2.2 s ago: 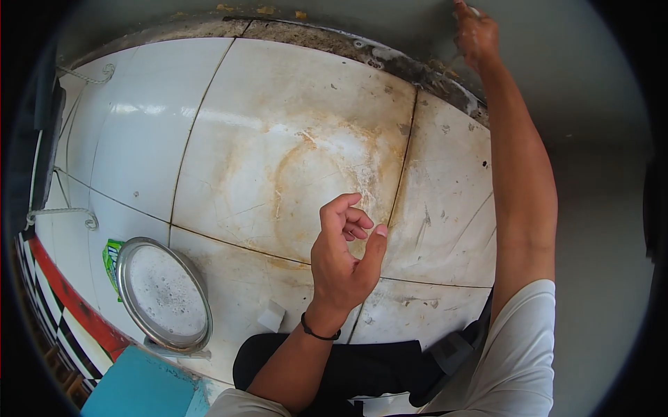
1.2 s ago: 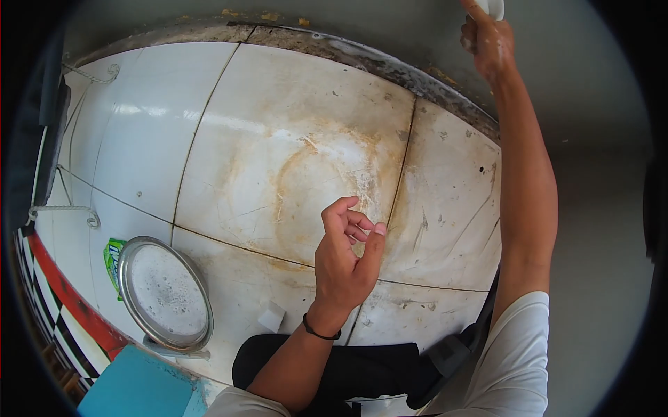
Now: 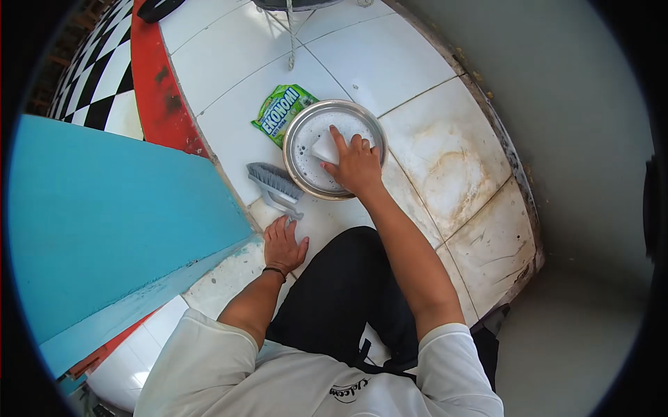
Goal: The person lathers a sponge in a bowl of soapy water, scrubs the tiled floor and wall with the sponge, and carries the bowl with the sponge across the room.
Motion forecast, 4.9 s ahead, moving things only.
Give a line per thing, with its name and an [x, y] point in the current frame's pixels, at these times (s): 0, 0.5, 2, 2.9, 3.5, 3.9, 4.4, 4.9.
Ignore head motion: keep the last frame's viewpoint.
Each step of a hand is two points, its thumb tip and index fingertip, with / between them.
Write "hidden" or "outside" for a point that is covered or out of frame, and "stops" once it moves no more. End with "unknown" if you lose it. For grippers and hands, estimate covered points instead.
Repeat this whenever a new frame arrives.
white-grey rectangular sponge: [327, 148] [342, 150] hidden [331, 133] [321, 141] [328, 131] [333, 132] [481, 264]
right hand: [325, 165]/[338, 129] [331, 163]/[335, 153] [323, 173]/[323, 160] [328, 143]/[335, 124] [333, 110]/[315, 129] [330, 115]/[319, 135] [334, 116]/[324, 130] [476, 265]/[487, 260]

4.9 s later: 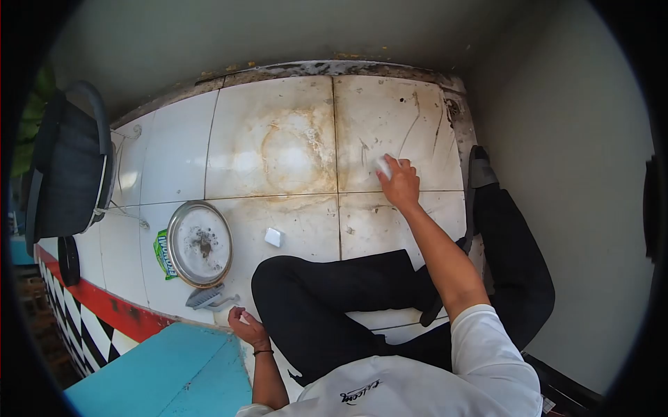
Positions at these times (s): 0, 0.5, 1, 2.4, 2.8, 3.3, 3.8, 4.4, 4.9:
white-grey rectangular sponge: [384, 167] [364, 165] [331, 132] [336, 90] [414, 121] [486, 73] [480, 71] [484, 57] [489, 51]
left hand: [241, 311]/[234, 307] [323, 144]/[316, 134] [298, 132]/[293, 127] [296, 132]/[293, 127] [290, 134]/[287, 129] [295, 135]/[290, 131] [303, 138]/[295, 134] [305, 140]/[296, 133] [304, 142]/[291, 134]
right hand: [379, 174]/[386, 157] [370, 174]/[368, 154] [338, 144]/[336, 125] [339, 99]/[340, 85] [411, 129]/[416, 114] [496, 53]/[484, 57] [478, 52]/[479, 54] [483, 47]/[482, 49] [489, 34]/[488, 38]

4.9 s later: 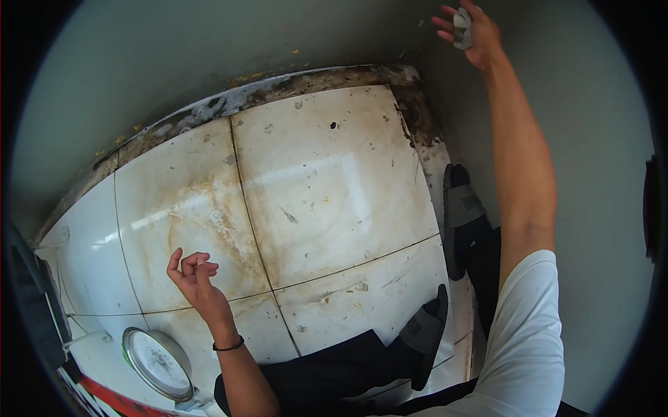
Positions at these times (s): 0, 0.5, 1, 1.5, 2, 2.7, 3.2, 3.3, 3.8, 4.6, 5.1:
white-grey rectangular sponge: [462, 28] [443, 46] outside [216, 252] [155, 380] [157, 375] [146, 383] [150, 383] [142, 383] [153, 382] [153, 385]
left hand: [199, 260]/[182, 248] [204, 261]/[184, 247] [204, 260]/[185, 244] [163, 403]/[142, 405] [216, 402]/[199, 404] stops
right hand: [461, 0]/[459, 7] [430, 44]/[429, 45] [415, 1]/[428, 7] [172, 230]/[190, 222] [167, 382]/[143, 373] [163, 377]/[143, 363] [126, 372]/[132, 375] [132, 378]/[136, 373] [146, 391]/[125, 368] [134, 367]/[135, 370] [132, 365]/[138, 379]

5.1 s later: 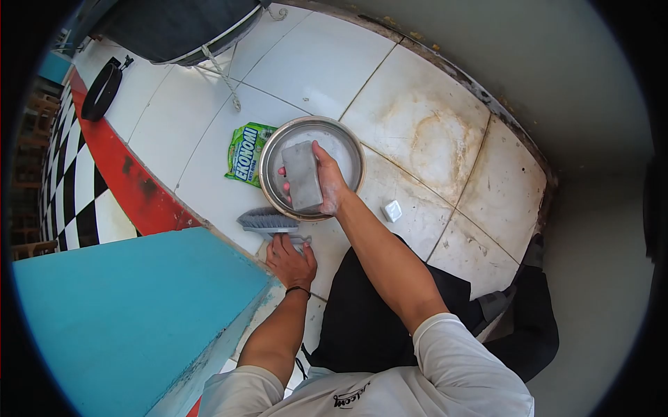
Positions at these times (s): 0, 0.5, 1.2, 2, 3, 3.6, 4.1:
white-grey rectangular sponge: [303, 175] [302, 181] [483, 152] [577, 202] [587, 198] [582, 199] [597, 198]
left hand: [305, 246]/[284, 234] [304, 246]/[284, 233] [304, 245]/[286, 233] [399, 211]/[395, 202] [512, 271]/[525, 256] [501, 268]/[517, 245] [511, 269]/[526, 251]
right hand: [317, 140]/[284, 155] [314, 144]/[281, 165] [504, 132]/[476, 128] [589, 193]/[581, 193] [598, 191]/[590, 186] [590, 185]/[586, 188] [599, 182]/[594, 189]

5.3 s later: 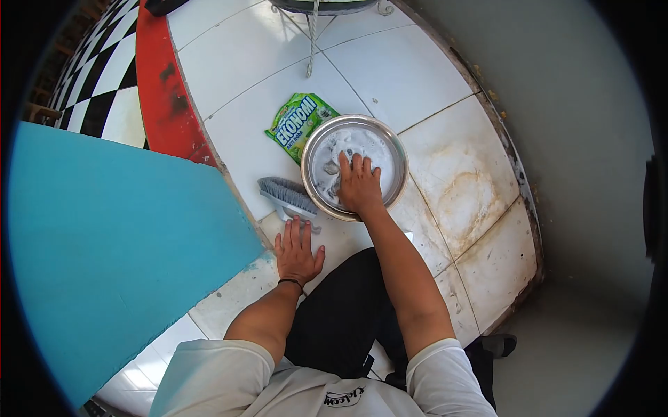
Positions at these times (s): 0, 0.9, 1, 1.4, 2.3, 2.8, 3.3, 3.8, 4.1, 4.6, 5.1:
white-grey rectangular sponge: [349, 156] [357, 163] [357, 163] [355, 163] [351, 162] [357, 165] [344, 150] [469, 249] [462, 240] [467, 260] [493, 266]
left hand: [320, 249]/[306, 223] [321, 249]/[307, 223] [321, 249]/[307, 223] [321, 248]/[308, 223] [321, 248]/[307, 223] [320, 248]/[307, 222] [320, 248]/[309, 223] [327, 250]/[321, 231] [506, 240]/[514, 220] [514, 216]/[517, 204] [506, 208]/[506, 195]
right hand: [342, 185]/[344, 152] [344, 187]/[345, 160] [339, 184]/[339, 155] [334, 191]/[328, 167] [350, 169]/[357, 148] [374, 130]/[351, 147] [348, 132]/[337, 143] [458, 253]/[471, 240] [458, 248]/[470, 235] [458, 264]/[474, 256] [479, 263]/[497, 262]

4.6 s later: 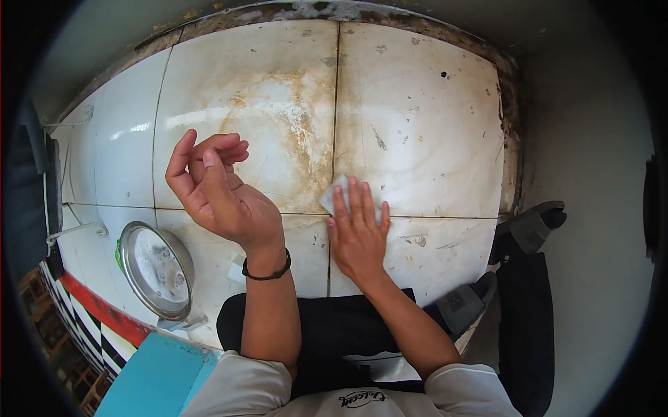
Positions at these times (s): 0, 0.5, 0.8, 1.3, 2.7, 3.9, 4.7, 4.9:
white-grey rectangular sponge: [340, 197] [397, 152] [323, 93] [303, 162] [286, 21] [279, 125] [260, 186] [252, 68]
left hand: [201, 155]/[187, 132] [194, 158]/[183, 139] [209, 153]/[195, 135] [194, 153]/[186, 136] [113, 236]/[120, 189] [112, 231]/[122, 194] [131, 213]/[136, 183] [132, 213]/[139, 184]
right hand: [335, 215]/[343, 182] [370, 174]/[400, 139] [298, 126]/[330, 77] [292, 199]/[306, 147] [262, 41]/[296, 9] [285, 130]/[284, 114] [256, 223]/[259, 168] [235, 95]/[257, 48]

